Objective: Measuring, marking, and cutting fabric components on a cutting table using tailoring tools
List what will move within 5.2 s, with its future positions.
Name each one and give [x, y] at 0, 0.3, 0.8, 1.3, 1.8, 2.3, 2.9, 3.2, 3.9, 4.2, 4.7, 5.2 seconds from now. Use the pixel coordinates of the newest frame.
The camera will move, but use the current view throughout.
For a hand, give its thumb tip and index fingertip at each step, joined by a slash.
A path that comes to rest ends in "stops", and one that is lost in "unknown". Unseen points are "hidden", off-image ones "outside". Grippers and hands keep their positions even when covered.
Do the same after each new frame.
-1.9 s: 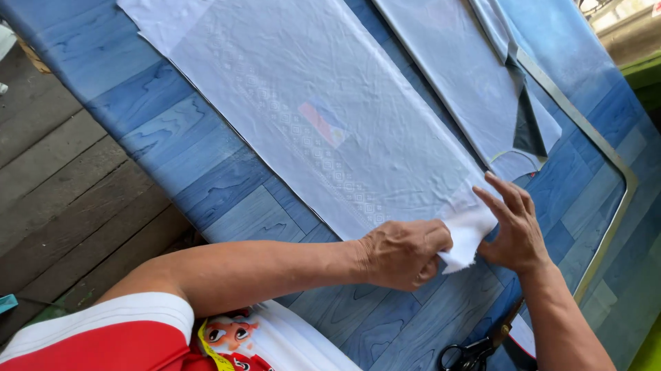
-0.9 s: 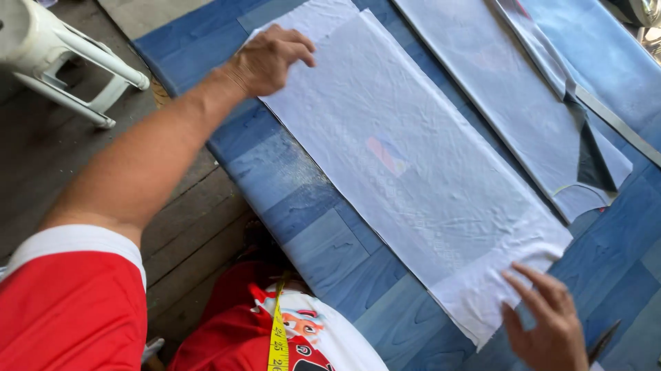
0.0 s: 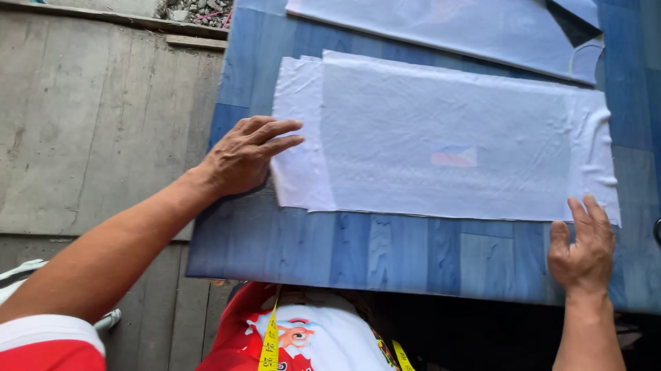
white printed fabric panel: [446, 139] [446, 139] [447, 155] [459, 154] [442, 146] [445, 147] [438, 149] [436, 157] [432, 156] [372, 147] [361, 151] [365, 136]
left hand: [261, 147]/[301, 139] [264, 143]/[287, 145] [264, 131]/[280, 125] [340, 101]/[342, 105] [276, 115]/[327, 98] [308, 86]/[325, 97] [307, 79]/[316, 85] [307, 80]/[317, 83] [321, 71]/[323, 80] [260, 40]/[255, 51] [405, 59]/[399, 61] [424, 52]/[424, 56]
right hand: [557, 223]/[572, 199] [426, 221]/[436, 205] [266, 208]/[285, 197] [337, 181]/[345, 191] [298, 183]/[300, 190] [281, 177]/[292, 184] [267, 175]/[319, 169] [257, 176]/[320, 171] [295, 175]/[303, 186] [228, 175]/[246, 164] [413, 182]/[398, 198] [438, 174]/[427, 188]

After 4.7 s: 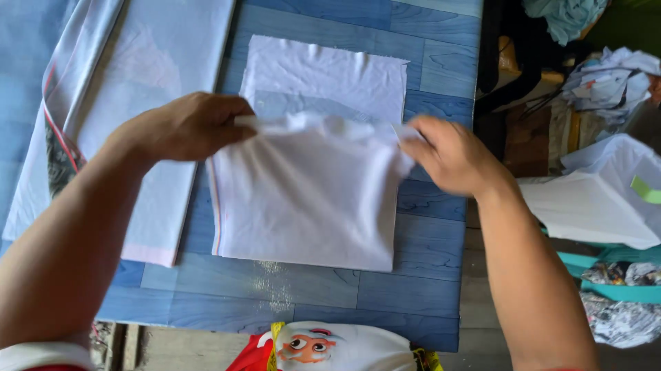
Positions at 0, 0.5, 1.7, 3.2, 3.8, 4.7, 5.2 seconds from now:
white printed fabric panel: [310, 170] [326, 149] [321, 147] [343, 141] [399, 193] [405, 112] [377, 113]
left hand: [250, 131]/[245, 136] [226, 102]/[227, 101] [267, 74]/[262, 78] [383, 172]/[391, 127] [462, 151]/[427, 113] [393, 51]/[346, 34] [299, 95]/[288, 94]
right hand: [402, 141]/[406, 153] [383, 109]/[390, 120] [394, 89]/[401, 98] [502, 265]/[498, 258] [578, 264]/[569, 255] [563, 99]/[550, 93] [446, 16]/[436, 12]

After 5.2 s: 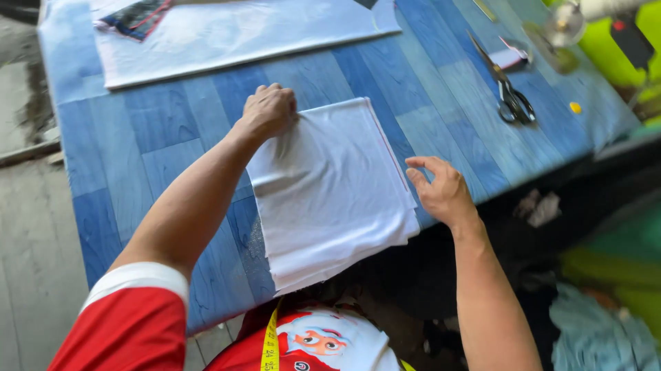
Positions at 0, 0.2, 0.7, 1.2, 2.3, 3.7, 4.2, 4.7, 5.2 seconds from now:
white printed fabric panel: [328, 191] [327, 190] [344, 186] [339, 190] outside [372, 167] [376, 165] [376, 134] [367, 135]
left hand: [295, 117]/[292, 111] [329, 106]/[327, 94] [366, 99]/[374, 92] [366, 110]/[367, 91] outside [361, 164]/[362, 155] [385, 145]/[388, 120] [374, 112]/[370, 87] [372, 113]/[372, 86]
right hand: [408, 170]/[407, 163] [390, 161]/[398, 140] [391, 184]/[415, 128] [372, 120]/[374, 107] outside [456, 222]/[445, 222] [460, 216]/[450, 215] [386, 232]/[370, 190] [379, 237]/[364, 196]

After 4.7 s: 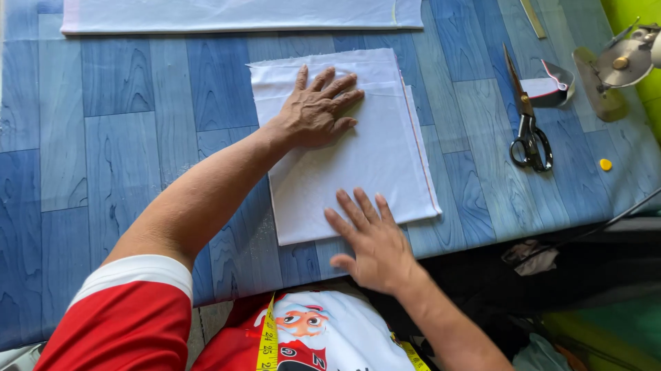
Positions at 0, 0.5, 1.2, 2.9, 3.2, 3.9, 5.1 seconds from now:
black-handled tailor scissors: [527, 111] [527, 111] [527, 111] hidden [319, 348] [288, 311] [297, 319]
left hand: [358, 119]/[363, 88] [356, 120]/[365, 87] [326, 118]/[337, 86] [248, 232]/[251, 233] [252, 237]/[247, 236] [258, 231]/[257, 232] [263, 232]/[257, 238]
right hand: [330, 263]/[326, 210] [320, 267]/[319, 215] [322, 248]/[327, 200] unknown

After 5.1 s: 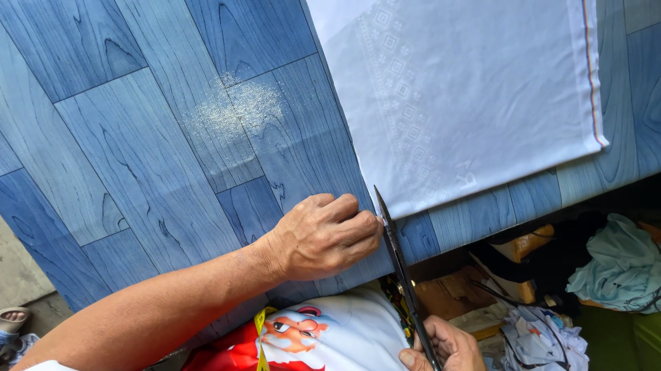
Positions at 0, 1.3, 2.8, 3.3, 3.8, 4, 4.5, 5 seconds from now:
black-handled tailor scissors: [407, 283] [403, 261] [411, 246] [400, 219] [399, 213] [380, 190] [379, 181] [371, 153]
thin white fabric strip: hidden hidden [369, 182] [372, 180] [369, 166] [373, 167] [372, 156] [378, 152]
right hand: [402, 353]/[424, 353] [404, 331]/[418, 330] [422, 318]/[423, 315] [408, 287]/[411, 288] [423, 289]/[416, 289] [406, 263]/[403, 272] [391, 251]/[411, 273] [401, 219]/[395, 241]

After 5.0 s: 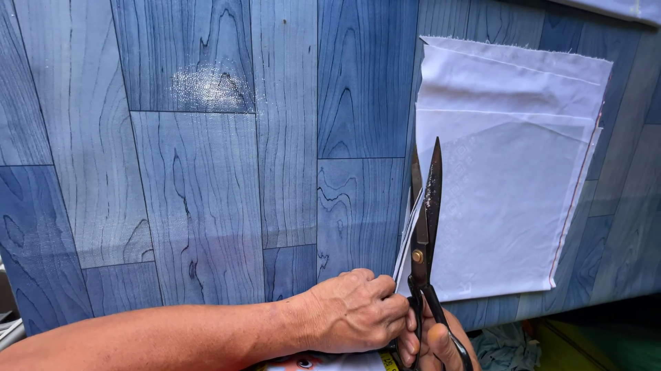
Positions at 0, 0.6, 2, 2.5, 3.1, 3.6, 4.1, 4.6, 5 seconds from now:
black-handled tailor scissors: [420, 255] [424, 237] [422, 215] [441, 341] [551, 343] outside outside stops
thin white fabric strip: [407, 239] [407, 223] [407, 189] [413, 102] stops
left hand: [400, 318]/[391, 318] [403, 320]/[392, 316] [380, 292]/[385, 292] [380, 231]/[418, 222] [408, 272]/[426, 231] [488, 303]/[520, 250] [477, 320]/[514, 299] [419, 341]/[420, 327] [409, 338]/[408, 325]
right hand: [438, 326]/[407, 329] [446, 303]/[413, 309] [430, 262]/[417, 278] outside outside [647, 283]/[658, 293] outside outside outside

